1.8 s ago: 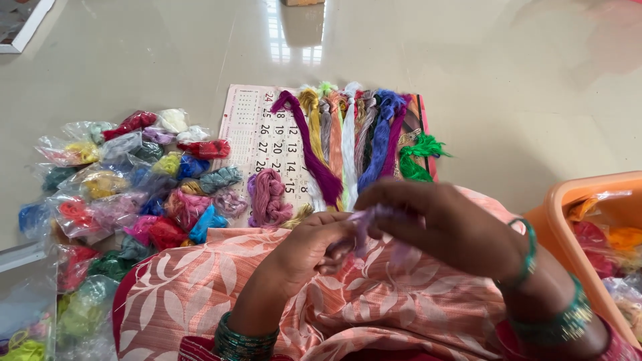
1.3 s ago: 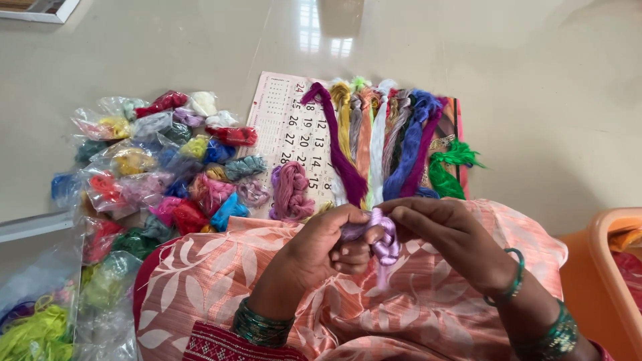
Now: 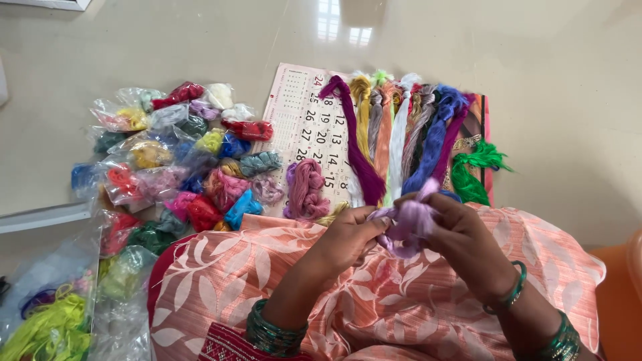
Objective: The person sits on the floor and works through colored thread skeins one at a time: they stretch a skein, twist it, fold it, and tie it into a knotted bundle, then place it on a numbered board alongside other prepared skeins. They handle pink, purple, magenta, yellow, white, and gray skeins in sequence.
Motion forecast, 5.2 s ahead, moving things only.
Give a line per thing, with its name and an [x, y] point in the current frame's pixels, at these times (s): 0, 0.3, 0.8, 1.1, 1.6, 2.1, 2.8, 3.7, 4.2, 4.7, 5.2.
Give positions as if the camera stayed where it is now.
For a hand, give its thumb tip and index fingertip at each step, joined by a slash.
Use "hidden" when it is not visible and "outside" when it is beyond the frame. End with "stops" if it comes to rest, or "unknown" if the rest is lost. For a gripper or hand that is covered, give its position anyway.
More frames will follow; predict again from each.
lavender thread skein: [411, 226] [369, 210] [300, 162] [308, 132] [320, 127] [301, 129] [286, 144] stops
magenta thread skein: [354, 148] [354, 148] [354, 148] [354, 148] [354, 148] [361, 154] [347, 148] [436, 106] [393, 145] [420, 205] [392, 167]
left hand: [383, 220]/[389, 232] [357, 197]/[373, 207] [300, 148]/[298, 161] [314, 142]/[306, 141] [314, 135]/[309, 124] [314, 156]/[303, 142] [343, 130]/[350, 129] [346, 182]/[351, 153] [401, 142]/[396, 139] [381, 208]/[347, 147] [337, 207]/[333, 205]
right hand: [420, 216]/[404, 201] [408, 252]/[383, 225] [413, 166]/[399, 159] [397, 181]/[393, 177] [353, 130]/[349, 121] [345, 122]/[344, 106] [389, 115]/[382, 115] [447, 114]/[421, 92] [392, 136]/[375, 105] [416, 132]/[422, 111] [446, 107]/[452, 92]

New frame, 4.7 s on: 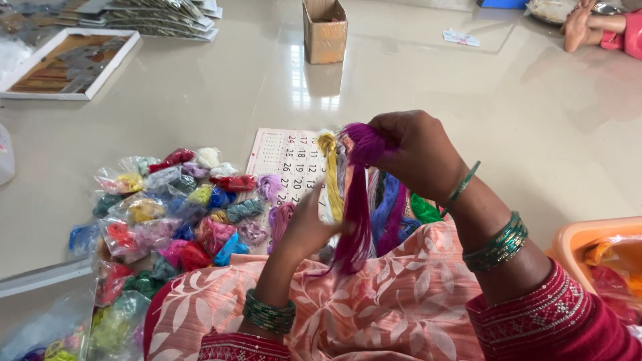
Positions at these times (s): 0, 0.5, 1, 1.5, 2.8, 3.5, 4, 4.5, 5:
magenta thread skein: [357, 196] [352, 185] [367, 181] [363, 189] [354, 202] [359, 216] [361, 225] [351, 226] [362, 224]
left hand: [353, 226]/[322, 179] [320, 234]/[316, 233] [387, 176]/[362, 122] [330, 231]/[331, 223] [312, 222]/[320, 234] [350, 211]/[371, 230] [353, 206]/[380, 237] [336, 211]/[378, 228] [362, 230]/[357, 208]
right hand: [360, 154]/[364, 140] [377, 134]/[381, 125] [364, 161]/[362, 148] [388, 139]/[394, 125] [414, 199]/[406, 184] [375, 228]/[367, 216] [392, 219]/[383, 204] [377, 232]/[369, 244] [389, 230]/[380, 236]

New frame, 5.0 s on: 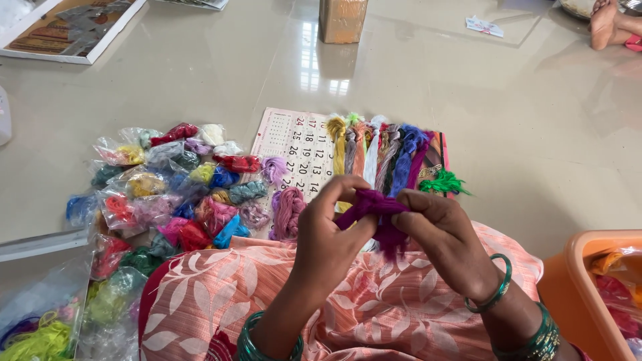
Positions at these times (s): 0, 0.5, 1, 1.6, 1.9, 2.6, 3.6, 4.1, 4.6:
magenta thread skein: [376, 211] [383, 215] [386, 219] [381, 187] [388, 171] [372, 169] [373, 193] [342, 230] [358, 203]
left hand: [373, 216]/[370, 193] [374, 210]/[376, 213] [363, 210]/[370, 231] [357, 209]/[364, 198] [338, 218]/[345, 219] [334, 209]/[335, 199] [314, 215]/[317, 230] [301, 189]/[307, 200] [336, 200]/[359, 225]
right hand: [401, 218]/[391, 224] [405, 206]/[395, 191] [399, 206]/[384, 200] [423, 165]/[416, 141] [437, 144]/[428, 122] [402, 152]/[389, 135] [428, 178]/[418, 163] [392, 248]/[366, 231] [378, 185]/[378, 168]

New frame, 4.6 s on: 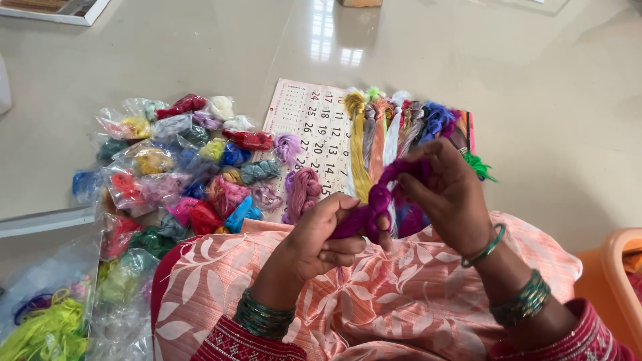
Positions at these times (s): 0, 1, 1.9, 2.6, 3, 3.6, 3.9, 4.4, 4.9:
magenta thread skein: [378, 201] [375, 207] [372, 209] [382, 205] [316, 182] [302, 143] [299, 146] [292, 151] [292, 151]
left hand: [354, 197]/[379, 224] [376, 216]/[381, 218] [365, 201]/[371, 209] [380, 210]/[382, 226] [324, 183]/[315, 190] [303, 149]/[291, 145] [315, 132]/[290, 122] [339, 167]/[329, 161] [342, 166]/[332, 161]
right hand: [401, 181]/[402, 162] [397, 223]/[398, 217] [405, 211]/[391, 196] [402, 215]/[399, 202] [384, 212]/[380, 193] [383, 214]/[376, 202] [371, 172]/[368, 164] [343, 121]/[349, 111] [332, 117]/[331, 109]

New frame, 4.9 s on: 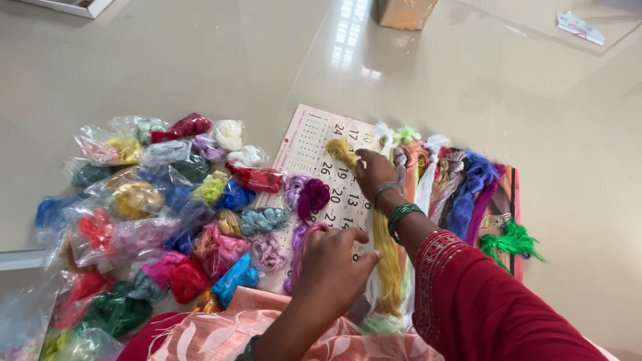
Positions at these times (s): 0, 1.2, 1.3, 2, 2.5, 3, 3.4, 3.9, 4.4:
golden yellow thread skein: [380, 229] [443, 263] [455, 241] [484, 289] outside [450, 287] [530, 346] [540, 327] [450, 303]
left hand: [376, 254]/[362, 239] [405, 263]/[415, 256] [386, 263]/[395, 259] [428, 267]/[429, 256] [509, 315]/[427, 210] [382, 290]/[363, 278] [543, 324]/[477, 238] [451, 324]/[449, 335] [382, 306]/[378, 292]
right hand: [361, 161]/[361, 151] [513, 242]/[467, 243] [585, 192]/[516, 201] [594, 284]/[509, 247] [561, 297]/[500, 275] [591, 295]/[546, 277] [583, 326]/[510, 297] outside/[594, 244] [572, 320]/[504, 302]

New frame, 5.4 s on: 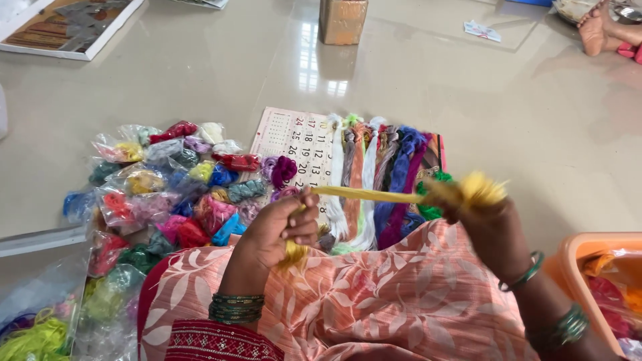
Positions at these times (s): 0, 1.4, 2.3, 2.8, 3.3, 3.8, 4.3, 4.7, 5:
golden yellow thread skein: [376, 196] [372, 215] [386, 243] [369, 222] [379, 209] [405, 190] [401, 190] [391, 226] [421, 249]
left hand: [308, 195]/[310, 213] [374, 229]/[376, 232] [376, 232]/[386, 246] [358, 200]/[385, 210] [334, 194]/[347, 211] [357, 237]/[363, 235] [408, 250]/[393, 187] [358, 241]/[364, 249] [335, 271]/[339, 290]
right hand: [443, 198]/[429, 180] [389, 232]/[381, 222] [395, 224]/[380, 218] [390, 235]/[387, 206] [463, 187]/[451, 170] [489, 166]/[478, 147] [450, 169]/[433, 152] [489, 199]/[473, 184] [534, 227]/[514, 212]

